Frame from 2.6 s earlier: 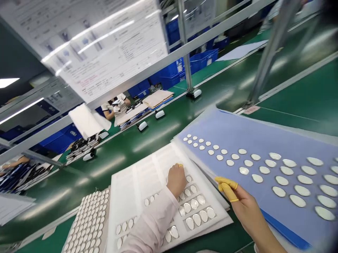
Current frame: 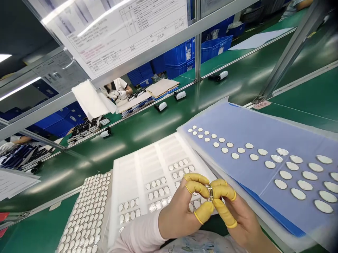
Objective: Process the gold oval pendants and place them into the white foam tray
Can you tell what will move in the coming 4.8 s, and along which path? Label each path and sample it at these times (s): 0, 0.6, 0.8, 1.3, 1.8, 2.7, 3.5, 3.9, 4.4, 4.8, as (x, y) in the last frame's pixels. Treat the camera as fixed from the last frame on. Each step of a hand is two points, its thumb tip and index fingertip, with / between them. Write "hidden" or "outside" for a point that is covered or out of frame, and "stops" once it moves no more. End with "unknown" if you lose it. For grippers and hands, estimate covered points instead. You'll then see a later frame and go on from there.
gold oval pendant: (209, 191) (183, 197) (180, 197) (178, 193) (176, 194) (178, 191) (172, 202) (171, 202) (170, 201) (167, 195)
gold oval pendant: (212, 193) (186, 198) (183, 198) (181, 195) (178, 196) (180, 192) (187, 202) (184, 216) (191, 217) (181, 217)
left hand: (210, 202)/(209, 198) (181, 204)/(176, 196) (178, 204)/(175, 196) (172, 192)/(174, 182) (177, 200)/(177, 192) (177, 194)/(175, 187) (167, 209)/(170, 197) (167, 209)/(170, 196) (165, 207)/(169, 195) (165, 203)/(166, 192)
right hand: (217, 200)/(212, 202) (190, 196)/(185, 200) (183, 196)/(182, 201) (183, 196)/(176, 188) (184, 194)/(175, 184) (182, 196)/(174, 186) (188, 212)/(179, 198) (183, 223)/(176, 209) (187, 226)/(183, 208) (180, 217)/(177, 215)

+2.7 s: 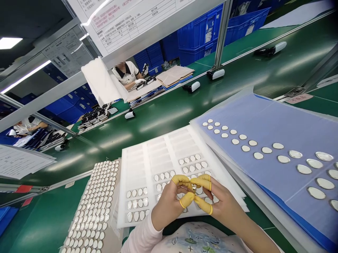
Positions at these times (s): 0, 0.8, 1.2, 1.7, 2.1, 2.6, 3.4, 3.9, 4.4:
gold oval pendant: (193, 188) (187, 200) (186, 200) (186, 199) (182, 193) (183, 188) (170, 165) stops
gold oval pendant: (195, 190) (205, 203) (203, 219) (212, 220) (199, 218) (205, 224) (213, 202) (203, 199) (163, 168)
left hand: (192, 191)/(189, 184) (183, 208)/(185, 194) (184, 209)/(185, 193) (181, 206)/(184, 192) (181, 201)/(181, 188) (181, 189)/(183, 181) (167, 168)/(171, 170) (196, 196)/(194, 201) (160, 169)/(163, 174)
right hand: (197, 194)/(189, 183) (207, 214)/(195, 196) (202, 225)/(194, 210) (206, 229)/(203, 210) (197, 218)/(195, 216) (204, 228)/(197, 215) (215, 209)/(206, 193) (203, 205)/(198, 192) (205, 191)/(199, 180)

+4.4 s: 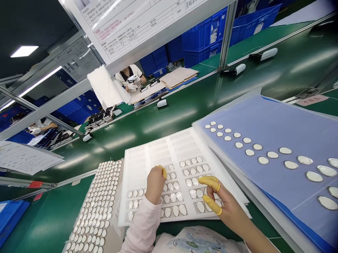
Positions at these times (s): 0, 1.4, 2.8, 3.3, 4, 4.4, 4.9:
gold oval pendant: (250, 152) (250, 152) (268, 159) (261, 170) (247, 195) (180, 243) outside
gold oval pendant: (263, 160) hidden (279, 170) (276, 170) (280, 171) (279, 171) (186, 213)
left hand: (161, 171)/(164, 175) (163, 172)/(167, 170) (248, 159)/(249, 159) (247, 157)/(249, 156) (218, 180)/(229, 185) (184, 202)/(185, 206) (175, 210)/(176, 210)
right hand: (204, 194)/(199, 183) (197, 169)/(194, 167) (265, 162)/(263, 163) (265, 163)/(263, 163) (260, 163)/(265, 161) (260, 161)/(266, 157) (213, 199)/(209, 201)

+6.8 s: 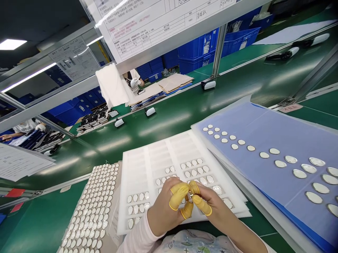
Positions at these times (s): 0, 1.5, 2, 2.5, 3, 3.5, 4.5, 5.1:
gold oval pendant: (189, 196) (185, 200) (185, 202) (183, 202) (162, 176) (162, 171) stops
gold oval pendant: (191, 197) (188, 201) (195, 202) (195, 202) (203, 190) (204, 188) (189, 191) (154, 177)
left hand: (190, 201)/(192, 189) (189, 201)/(186, 195) (187, 216)/(184, 194) (185, 219)/(180, 195) (165, 176)/(166, 169) (160, 175)/(162, 168) (187, 188)/(184, 196) (155, 178)/(158, 178)
right hand: (190, 194)/(194, 205) (190, 204)/(179, 194) (197, 207)/(194, 195) (197, 208)/(195, 194) (203, 196)/(203, 183) (204, 192)/(203, 181) (189, 196)/(189, 187) (169, 174)/(168, 179)

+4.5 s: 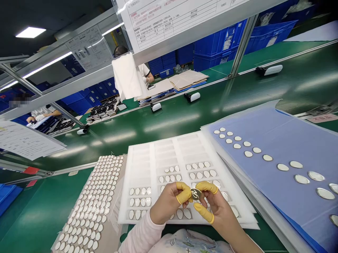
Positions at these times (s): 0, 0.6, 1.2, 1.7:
gold oval pendant: (195, 194) (159, 174) hidden hidden
left hand: (194, 191)/(190, 198) (159, 175)/(162, 175) (157, 178)/(165, 173) (159, 176)/(165, 176)
right hand: (195, 199)/(196, 190) (174, 174)/(173, 178) (172, 170)/(171, 174) (182, 168)/(174, 168)

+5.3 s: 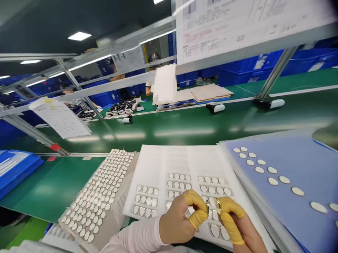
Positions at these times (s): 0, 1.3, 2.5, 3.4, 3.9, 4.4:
gold oval pendant: (208, 204) (192, 205) (191, 204) (192, 203) (187, 209) (186, 212)
gold oval pendant: hidden (195, 212) (194, 208) (194, 205) (200, 214) (200, 218)
left hand: (207, 214)/(204, 215) (191, 217)/(188, 199) (190, 211)/(192, 201) (193, 205)/(190, 197) (183, 207)/(189, 200) (179, 215)/(186, 205)

